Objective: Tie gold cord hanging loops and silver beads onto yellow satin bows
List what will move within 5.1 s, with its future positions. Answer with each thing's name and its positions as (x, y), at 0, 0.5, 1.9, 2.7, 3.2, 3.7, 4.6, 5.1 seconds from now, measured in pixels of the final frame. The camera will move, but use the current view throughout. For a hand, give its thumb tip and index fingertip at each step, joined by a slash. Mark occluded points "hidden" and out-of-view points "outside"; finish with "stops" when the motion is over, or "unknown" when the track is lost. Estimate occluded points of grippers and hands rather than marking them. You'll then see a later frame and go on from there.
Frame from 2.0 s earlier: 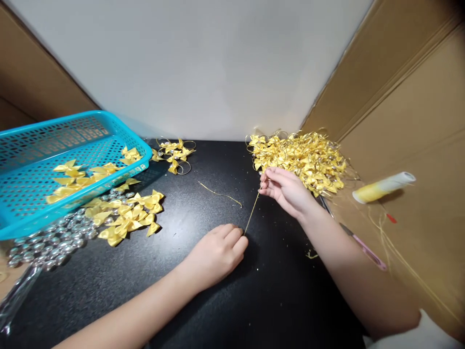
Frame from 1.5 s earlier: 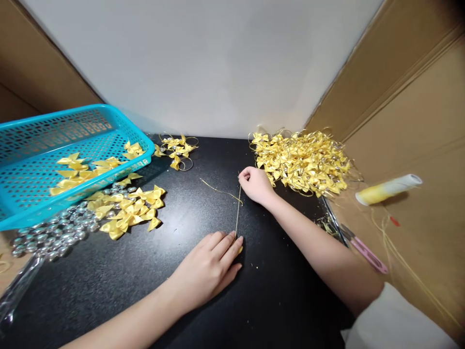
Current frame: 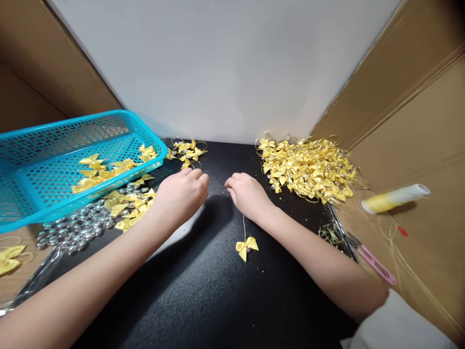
short gold cord: (217, 187) (243, 213) (246, 229) (245, 245) (248, 250) (249, 253) (245, 261) (251, 257)
left hand: (205, 186)/(202, 193) (240, 216)/(235, 223) (234, 228)/(235, 229) (244, 234)/(237, 235) (249, 240)/(240, 243) (249, 246)/(242, 247) (249, 243)/(239, 242) (248, 247)/(248, 242)
right hand: (231, 188)/(225, 191) (247, 221)/(252, 224) (258, 238)/(256, 239) (256, 251)/(257, 252) (254, 245)/(254, 245) (255, 243)/(255, 245) (249, 249)/(253, 241) (256, 245)/(252, 250)

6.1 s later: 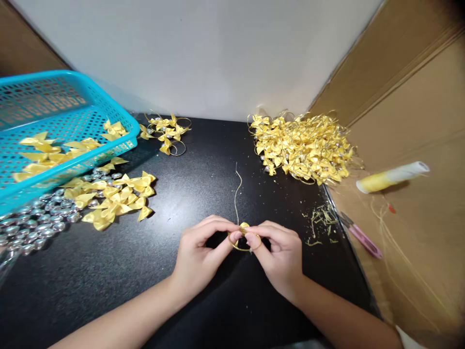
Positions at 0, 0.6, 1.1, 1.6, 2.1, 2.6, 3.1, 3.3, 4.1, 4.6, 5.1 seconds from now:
left hand: (239, 234)/(243, 235) (238, 235)/(241, 232) (233, 235)/(235, 219) (240, 237)/(243, 237) (239, 234)/(244, 231) (240, 234)/(244, 235) (234, 232)/(234, 230) (235, 234)/(233, 235) (240, 235)/(236, 239) (243, 235)/(240, 227) (241, 234)/(236, 238)
right hand: (249, 234)/(240, 235) (248, 233)/(239, 231) (244, 239)/(242, 228) (250, 230)/(245, 238) (250, 231)/(243, 235) (249, 231)/(243, 234) (250, 225)/(246, 232) (249, 228)/(244, 233) (247, 229)/(244, 234) (250, 227)/(245, 233) (248, 228)/(250, 233)

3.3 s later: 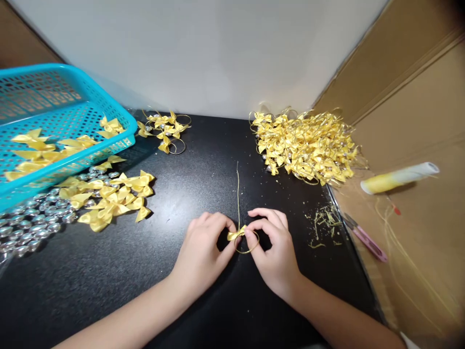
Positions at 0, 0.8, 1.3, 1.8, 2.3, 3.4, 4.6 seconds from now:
yellow satin bow with silver bead: (237, 234) (239, 232) (239, 231) (242, 230) (242, 229) (219, 126) (228, 133)
short gold cord: (247, 251) (246, 247) (247, 246) (242, 244) (236, 240) (204, 135) (218, 150)
needle with yellow thread: (238, 193) (238, 193) (239, 193) (238, 193) (237, 194) (269, 165) (267, 156)
left hand: (235, 236)/(233, 237) (241, 237)/(237, 241) (244, 238)/(241, 229) (242, 237)/(237, 241) (238, 242)/(239, 251) (215, 134)/(212, 142) (217, 139)/(219, 142)
right hand: (251, 230)/(246, 235) (248, 231)/(245, 236) (252, 230)/(246, 235) (249, 230)/(251, 236) (245, 229)/(238, 230) (355, 215)/(345, 228) (385, 147)/(368, 178)

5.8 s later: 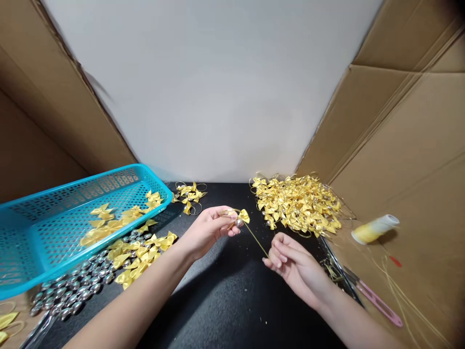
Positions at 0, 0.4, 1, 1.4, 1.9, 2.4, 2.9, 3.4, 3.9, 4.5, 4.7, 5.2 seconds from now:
yellow satin bow with silver bead: (241, 216) (265, 275) (251, 234) (242, 221) (243, 227) (244, 228) (246, 231) stops
short gold cord: (229, 212) (251, 269) (236, 240) (230, 216) (233, 231) (233, 233) (231, 233) (235, 228) (233, 229) (231, 228) (231, 226) (236, 227)
needle with yellow thread: (257, 241) (258, 234) (260, 224) (257, 228) (255, 234) (256, 235) (254, 236) (255, 237) (255, 238) hidden hidden hidden
left hand: (242, 219)/(236, 223) (262, 272)/(256, 269) (255, 245)/(248, 246) (240, 222)/(233, 226) (244, 228)/(237, 235) (246, 230)/(238, 235) (246, 233)/(239, 238) (246, 234)/(239, 239) (245, 237)/(238, 242) (245, 238)/(241, 242) (246, 236)/(241, 239) (247, 235)/(240, 239)

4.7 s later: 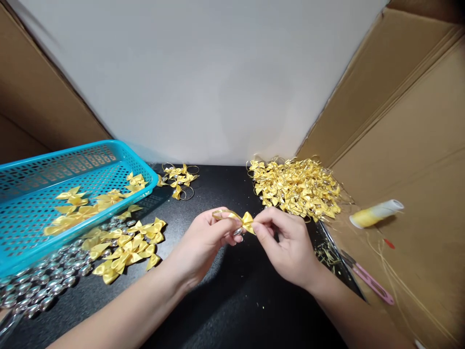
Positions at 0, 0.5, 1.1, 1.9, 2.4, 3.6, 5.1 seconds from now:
yellow satin bow with silver bead: (246, 223) (246, 221) (236, 212) (239, 221) (239, 221) (240, 217) (253, 231)
short gold cord: (226, 213) (232, 214) (231, 219) (234, 223) (234, 223) (232, 205) (253, 258)
needle with yellow thread: hidden hidden hidden (248, 214) (249, 213) (256, 207) (263, 220)
left hand: (244, 224)/(238, 227) (245, 223)/(237, 228) (243, 216)/(234, 221) (247, 224)/(241, 227) (249, 226)/(241, 230) (242, 215)/(234, 218) (235, 253)/(268, 242)
right hand: (256, 224)/(257, 238) (253, 223)/(253, 234) (257, 218)/(250, 218) (251, 221)/(250, 223) (251, 221)/(250, 226) (297, 188)/(297, 185) (256, 230)/(246, 217)

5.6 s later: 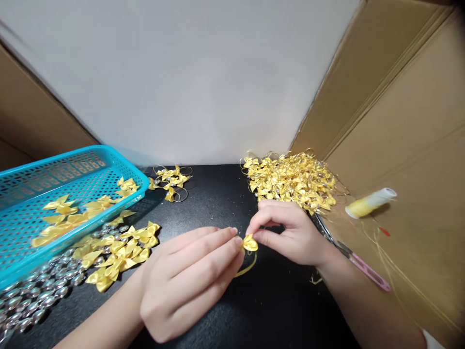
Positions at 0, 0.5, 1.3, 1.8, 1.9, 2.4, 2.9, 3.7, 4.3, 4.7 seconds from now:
yellow satin bow with silver bead: (248, 243) (246, 233) (243, 236) (241, 241) (240, 240) (238, 226) (230, 211) (239, 223) stops
short gold cord: (246, 269) (241, 272) (238, 263) (230, 261) (228, 260) (221, 258) (219, 214) (225, 229) (221, 232) (223, 226)
needle with yellow thread: (257, 220) (262, 223) (260, 229) (254, 237) (253, 239) (247, 247) (259, 237) (244, 251) (238, 241) (233, 237)
left hand: (217, 266)/(251, 247) (231, 253)/(249, 254) (219, 257)/(235, 251) (223, 262)/(236, 261) (219, 261)/(233, 258) (235, 225)/(230, 231) (233, 212)/(227, 215) (240, 224)/(231, 228) stops
right hand: (248, 234)/(248, 244) (251, 227)/(250, 221) (254, 237)/(248, 240) (242, 248)/(246, 246) (239, 248)/(245, 245) (246, 223)/(255, 227) (375, 318)/(299, 288) (246, 218)/(246, 222) (241, 226)/(244, 229) (242, 224)/(242, 226)

